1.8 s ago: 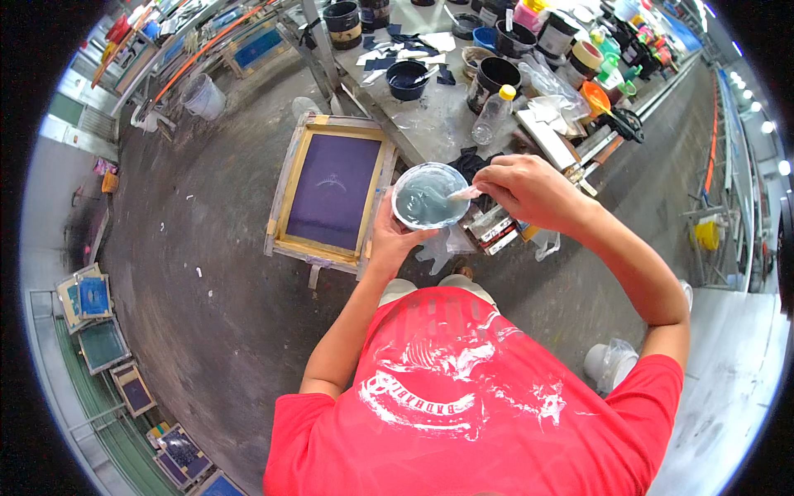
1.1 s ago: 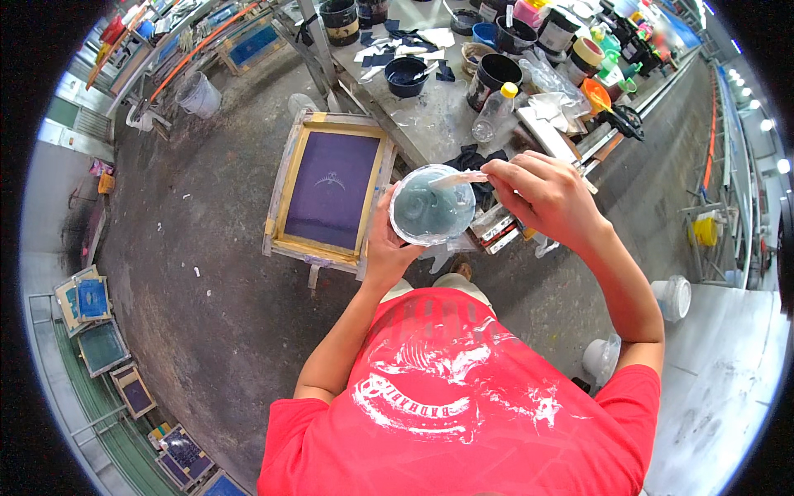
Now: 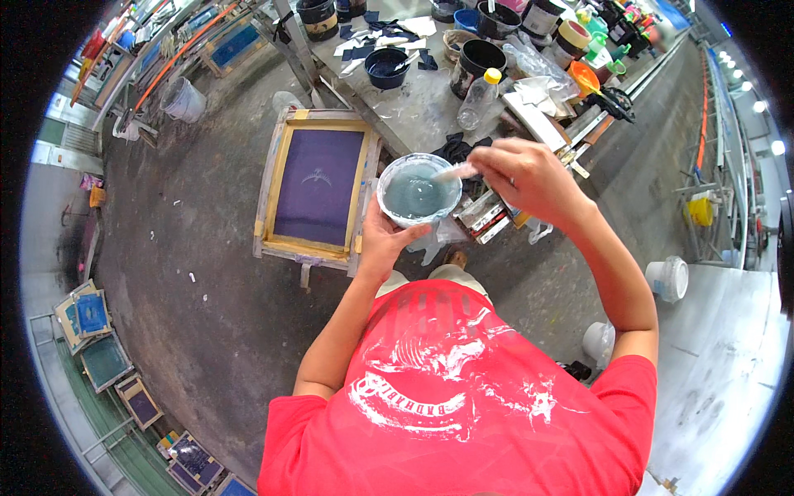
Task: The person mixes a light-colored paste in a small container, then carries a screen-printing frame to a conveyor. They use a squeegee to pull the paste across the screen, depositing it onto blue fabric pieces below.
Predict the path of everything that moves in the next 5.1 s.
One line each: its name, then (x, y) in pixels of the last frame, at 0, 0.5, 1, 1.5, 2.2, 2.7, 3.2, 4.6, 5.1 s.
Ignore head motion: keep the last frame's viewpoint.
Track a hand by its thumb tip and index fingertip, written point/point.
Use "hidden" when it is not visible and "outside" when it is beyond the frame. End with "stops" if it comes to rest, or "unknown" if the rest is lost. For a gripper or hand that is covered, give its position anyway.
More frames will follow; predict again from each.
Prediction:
clear plastic cup of gray-blue paste: (418, 190) (420, 191) (418, 190) (422, 196) (418, 188) (424, 186) (379, 188) (410, 177) (409, 170)
pale pink stirring stick: (454, 172) (421, 206) (448, 185) (424, 197) (440, 197) (441, 158) (368, 156) (403, 146) (402, 138)
clear bottle with yellow cap: (478, 99) (478, 99) (478, 99) (478, 99) (478, 99) (478, 99) (478, 99) (456, 151) (477, 138)
left hand: (432, 230)/(399, 178) (430, 233)/(396, 178) (423, 229)/(389, 173) (426, 235)/(396, 172) (425, 228)/(400, 178) (430, 228)/(404, 171) (397, 226)/(368, 179) (419, 212)/(380, 164) (420, 209)/(382, 159)
right hand: (478, 169)/(472, 158) (465, 223)/(441, 213) (485, 183)/(472, 168) (461, 203)/(431, 192) (453, 183)/(448, 179) (455, 153)/(450, 145) (504, 105)/(519, 87) (486, 159)/(469, 121) (492, 165)/(481, 120)

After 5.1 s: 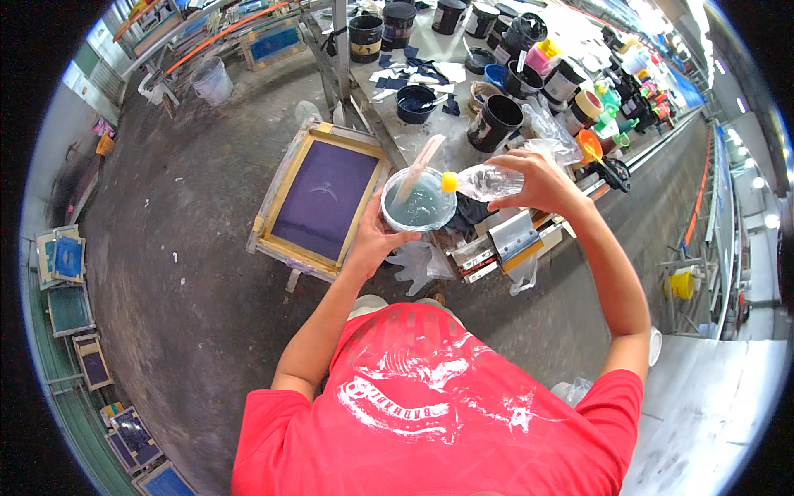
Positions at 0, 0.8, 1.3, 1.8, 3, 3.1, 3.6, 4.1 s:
clear plastic cup of gray-blue paste: (418, 200) (396, 220) (415, 220) (413, 209) (418, 221) stops
pale pink stirring stick: (418, 169) (394, 190) (424, 219) (426, 211) (423, 202) (437, 196) (440, 223) (423, 214)
clear bottle with yellow cap: (485, 182) (493, 146) stops
left hand: (421, 236)/(395, 185) (402, 258)/(381, 206) (418, 257)/(404, 207) (417, 247)/(396, 196) (416, 256)/(394, 205) stops
right hand: (494, 208)/(491, 166) (473, 149)/(480, 147) (432, 221)/(422, 205) (447, 201)/(437, 195) (454, 196)/(446, 188) (462, 191)/(454, 184) (456, 208)/(452, 205) (452, 200)/(445, 197)

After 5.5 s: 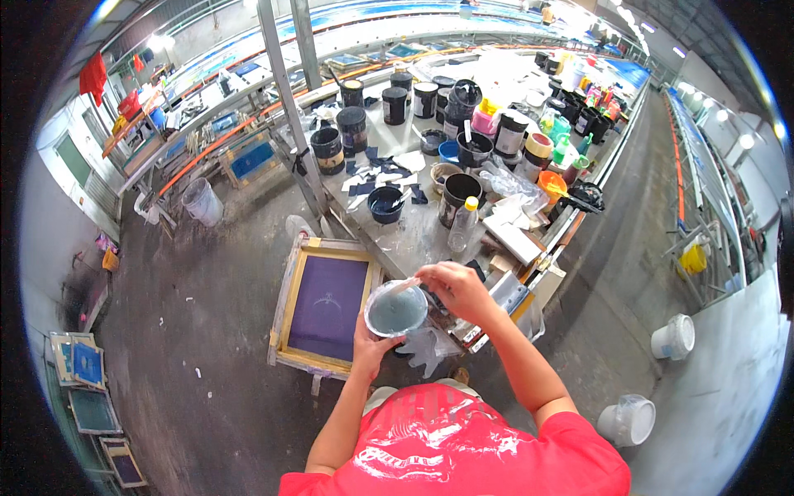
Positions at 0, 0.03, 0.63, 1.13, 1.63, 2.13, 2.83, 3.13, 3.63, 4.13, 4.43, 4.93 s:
clear plastic cup of gray-blue paste: (396, 310) (393, 309) (397, 308) (395, 310) (388, 312) (393, 316) (406, 313) (396, 321) (381, 319) (386, 311) (398, 311) (394, 311)
pale pink stirring stick: (401, 288) (411, 286) (405, 307) (403, 290) (398, 324) (400, 304) (407, 313) (392, 297) (376, 297) (380, 286) (395, 288) (389, 287)
clear bottle with yellow cap: (463, 224) (463, 224) (463, 224) (463, 224) (463, 224) (463, 224) (463, 224) (463, 224) (466, 222) (429, 273) (432, 288) (435, 287)
left hand: (405, 340)/(379, 301) (404, 339)/(378, 300) (408, 339)/(379, 301) (407, 340)/(375, 300) (400, 340)/(366, 300) (402, 347)/(374, 304) (412, 345)/(385, 304) (406, 353)/(380, 314) (394, 349)/(368, 313) (398, 337)/(371, 301) stops
right hand: (428, 285)/(420, 277) (427, 285)/(421, 278) (425, 297)/(418, 291) (428, 282)/(422, 277) (423, 317)/(412, 311) (426, 303)/(415, 300) (415, 292)/(409, 288) (455, 232)/(471, 225) (453, 225)/(468, 220) (447, 289)/(438, 252) (458, 299)/(440, 264) (460, 297)/(451, 264)

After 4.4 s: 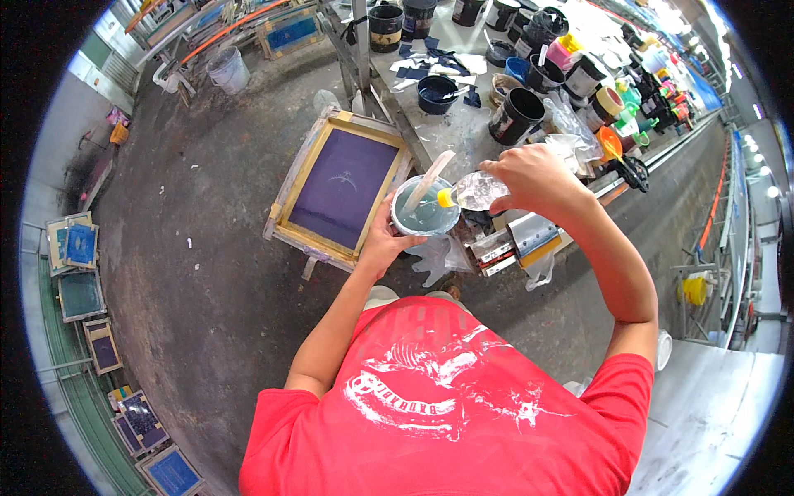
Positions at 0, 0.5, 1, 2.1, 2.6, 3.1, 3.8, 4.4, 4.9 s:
clear plastic cup of gray-blue paste: (424, 207) (421, 205) (408, 205) (415, 213) (409, 208) (411, 214) (393, 218) (341, 230) (325, 238)
pale pink stirring stick: (428, 181) (423, 178) (407, 176) (431, 193) (438, 204) (414, 203) (394, 205) (346, 226) (349, 221)
clear bottle with yellow cap: (476, 191) (480, 192) (498, 127) (501, 141) stops
left hand: (426, 239)/(402, 191) (425, 240)/(401, 191) (417, 239)/(393, 188) (418, 247)/(401, 198) (414, 242)/(393, 195) (415, 247)/(392, 202) (400, 250)/(374, 207) (352, 253)/(325, 223) (331, 256)/(308, 227)
right hand: (499, 213)/(489, 169) (502, 212)/(501, 174) (490, 134)/(515, 124) (444, 199)/(441, 190) (448, 194)/(442, 190) (440, 196)/(435, 192) (419, 197)/(416, 194) (358, 214)/(358, 212) (363, 211)/(362, 208)

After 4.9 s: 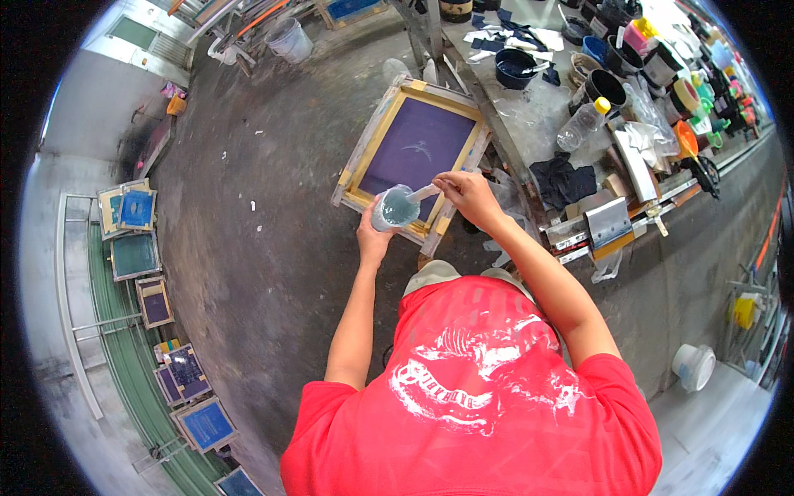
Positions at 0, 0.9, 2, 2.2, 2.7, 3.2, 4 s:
clear plastic cup of gray-blue paste: (396, 208) (388, 198) (364, 185) (363, 183) (397, 190) (516, 121) (534, 119)
pale pink stirring stick: (423, 193) (445, 186) (378, 175) (373, 185) (421, 172) (544, 100) (558, 118)
left hand: (401, 228)/(378, 197) (378, 217)/(373, 182) (369, 208)/(349, 175) (370, 204)/(349, 173) (403, 213)/(395, 185) (513, 144)/(491, 118) (432, 241)/(409, 231)
right hand: (439, 185)/(438, 181) (459, 185)/(458, 183) (400, 182)/(396, 176) (397, 190)/(392, 188) (427, 160)/(446, 136) (609, 274)/(602, 284) (654, 208)/(653, 216)

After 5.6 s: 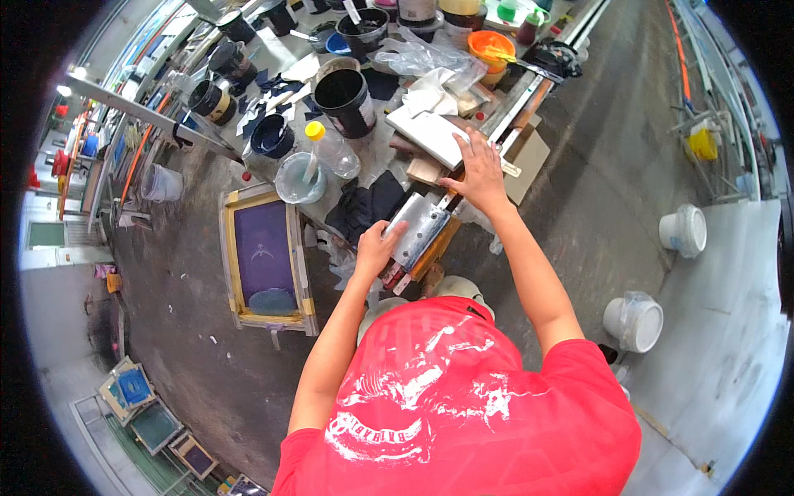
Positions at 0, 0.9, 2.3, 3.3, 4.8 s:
long aluminum squeegee with yellow blade: (428, 136) (475, 95) (426, 149) stops
worn wooden-handled squeegee: hidden (431, 136) (474, 97) (498, 138) (288, 402)
left hand: (406, 224)/(392, 233) (402, 242)/(385, 234) (385, 247)/(376, 239) (385, 318)/(379, 318) (294, 419)/(294, 393)
right hand: (444, 175)/(458, 137) (507, 120)/(504, 115) (484, 104)/(501, 93) (551, 170)/(541, 159) (251, 397)/(280, 394)

